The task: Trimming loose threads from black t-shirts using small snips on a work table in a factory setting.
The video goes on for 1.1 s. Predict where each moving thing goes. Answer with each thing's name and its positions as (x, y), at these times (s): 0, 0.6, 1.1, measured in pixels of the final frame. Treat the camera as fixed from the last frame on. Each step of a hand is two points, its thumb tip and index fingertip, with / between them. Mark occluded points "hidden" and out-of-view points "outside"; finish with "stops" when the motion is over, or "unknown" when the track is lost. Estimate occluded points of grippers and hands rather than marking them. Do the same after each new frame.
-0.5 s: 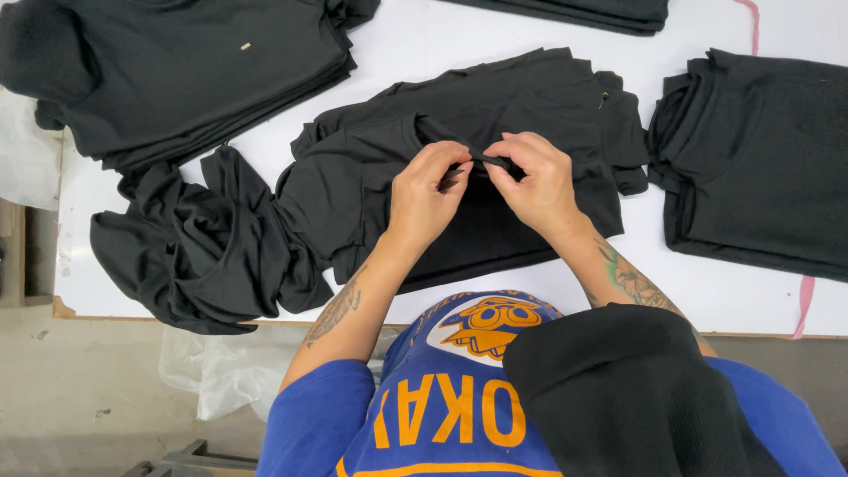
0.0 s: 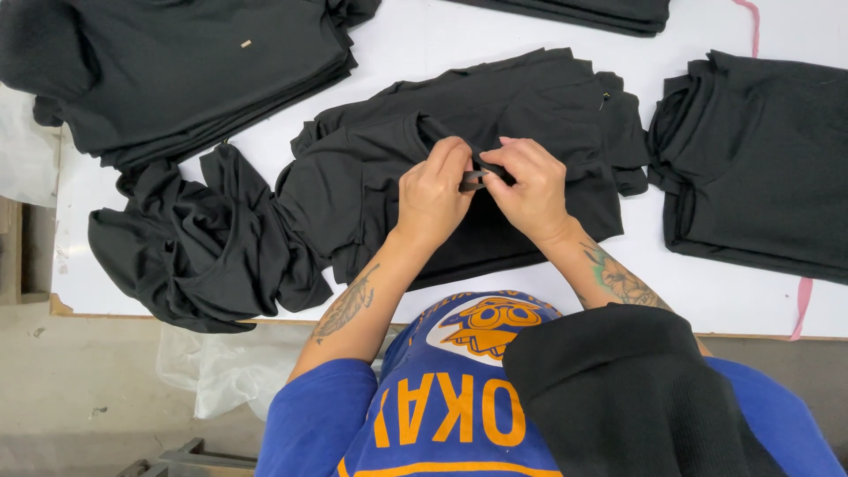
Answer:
small metal thread snips: (469, 180) (463, 162) (480, 161)
left hand: (466, 159)/(468, 155) (459, 166)/(465, 133) (474, 165)/(484, 138)

